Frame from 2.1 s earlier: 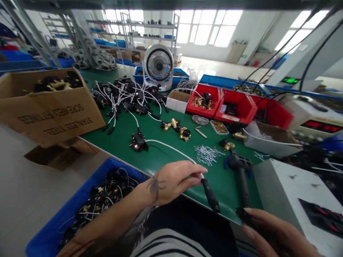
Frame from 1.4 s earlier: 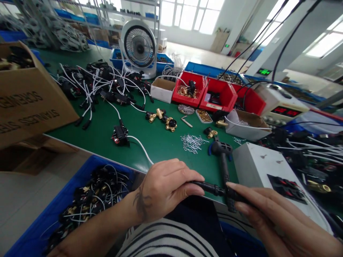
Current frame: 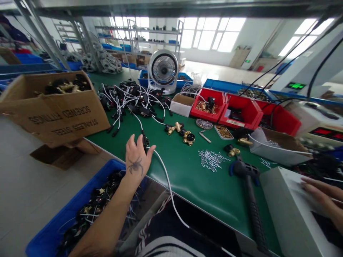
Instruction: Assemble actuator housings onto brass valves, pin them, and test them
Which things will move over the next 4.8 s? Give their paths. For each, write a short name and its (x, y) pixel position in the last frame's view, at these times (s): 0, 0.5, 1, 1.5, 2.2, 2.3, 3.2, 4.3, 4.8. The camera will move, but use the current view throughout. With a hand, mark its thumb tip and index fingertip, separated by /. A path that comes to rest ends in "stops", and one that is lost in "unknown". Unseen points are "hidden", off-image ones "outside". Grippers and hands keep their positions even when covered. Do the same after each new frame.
black actuator housing with white cable: (145, 143) (195, 174) (195, 173) (195, 173) (201, 177) (201, 176) (214, 170) (242, 204) (213, 172)
brass valve with black collar: (170, 129) (170, 129) (172, 140) (232, 209) (289, 230) (290, 229) (229, 216) (218, 225) (228, 219)
left hand: (154, 147)/(145, 136) (190, 161)/(196, 149) (173, 143)/(170, 142) (209, 203)/(218, 195) (198, 184)/(201, 165) (201, 183)/(199, 168) (210, 171)/(213, 155) (246, 234)/(237, 176) (209, 176)/(212, 153)

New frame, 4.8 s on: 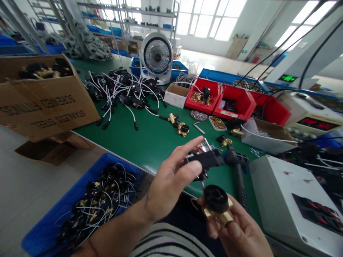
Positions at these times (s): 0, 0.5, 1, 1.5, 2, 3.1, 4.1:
black actuator housing with white cable: (205, 160) (198, 157) (206, 161) (210, 164) (215, 170) (181, 158) (184, 159)
brass valve with black collar: (217, 204) (214, 201) (212, 198) (212, 200) (222, 194) (188, 170) (189, 173)
left hand: (200, 164)/(204, 141) (191, 150)/(199, 135) (204, 166)/(205, 138) (206, 166)/(210, 140) (222, 189)/(217, 143) (191, 173)/(182, 153) (192, 178)/(184, 151)
right hand: (231, 221)/(211, 193) (224, 213)/(211, 188) (223, 204)/(207, 184) (223, 204)/(211, 185) (221, 196)/(212, 179) (220, 146)/(225, 145) (206, 151)/(209, 154)

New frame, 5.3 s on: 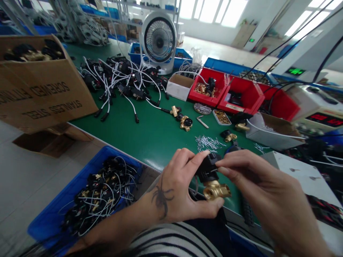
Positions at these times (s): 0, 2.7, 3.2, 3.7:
brass valve with black collar: (215, 190) (204, 183) (206, 184) (207, 185)
small metal cotter pin: (214, 170) (204, 169) (206, 170) hidden
left hand: (216, 199)/(209, 153) (208, 191)/(205, 158) (209, 192)/(205, 158) (211, 193)/(207, 159)

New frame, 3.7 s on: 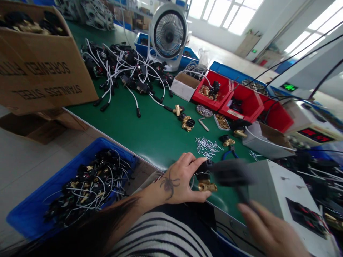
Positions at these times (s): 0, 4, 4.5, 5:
black mallet: hidden (283, 183) (223, 178) (293, 183)
left hand: (210, 194)/(208, 160) (212, 195)/(201, 173) stops

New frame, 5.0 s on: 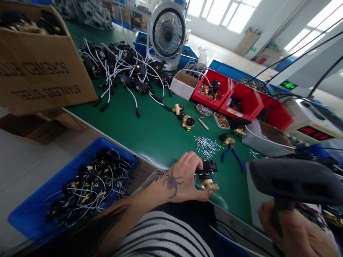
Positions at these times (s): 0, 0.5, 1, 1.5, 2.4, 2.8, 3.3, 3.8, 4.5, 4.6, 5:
black actuator housing with white cable: (207, 168) (213, 168) (253, 182) (257, 186) (239, 178) (247, 182) (252, 184) (247, 180) (241, 174) (241, 173) (231, 169)
brass valve with black collar: (209, 185) (216, 187) (252, 214) (261, 222) (238, 209) (244, 219) (238, 212) (231, 207) (228, 202) (228, 201) (225, 195)
black mallet: (292, 181) (237, 164) hidden hidden (268, 228) stops
small metal cotter pin: (209, 173) (214, 174) (249, 197) (257, 203) hidden hidden hidden hidden hidden hidden hidden
left hand: (212, 194)/(201, 171) (220, 195)/(207, 170) (255, 208)/(248, 196) (257, 204)/(251, 199) (246, 172)/(235, 174) (244, 171)/(238, 175) (237, 169)/(238, 163) (224, 160)/(248, 176) (218, 158)/(249, 176) (217, 157)/(250, 177) (230, 166)/(217, 151)
right hand: (261, 201)/(255, 222) (240, 191)/(246, 184) (257, 195)/(251, 167) (260, 200)/(264, 173) (284, 173)/(283, 171) (283, 171)/(281, 173) (286, 173)/(282, 173) (290, 174)/(285, 175) stops

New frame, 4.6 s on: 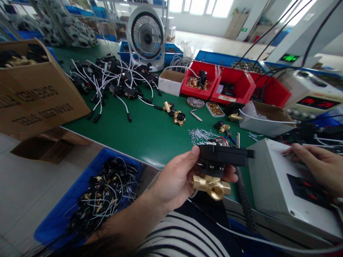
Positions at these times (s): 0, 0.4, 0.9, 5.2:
black actuator housing with white cable: (221, 156) (215, 154) (215, 154) (188, 150)
brass valve with black collar: (211, 186) (212, 181) (219, 180) (186, 177)
left hand: (199, 145)/(229, 158) (210, 151)/(203, 139) (213, 148)/(207, 147) (188, 147)/(208, 151)
right hand: (293, 150)/(288, 154) (292, 150)/(287, 154) (291, 149)/(288, 153) (281, 147)/(280, 148)

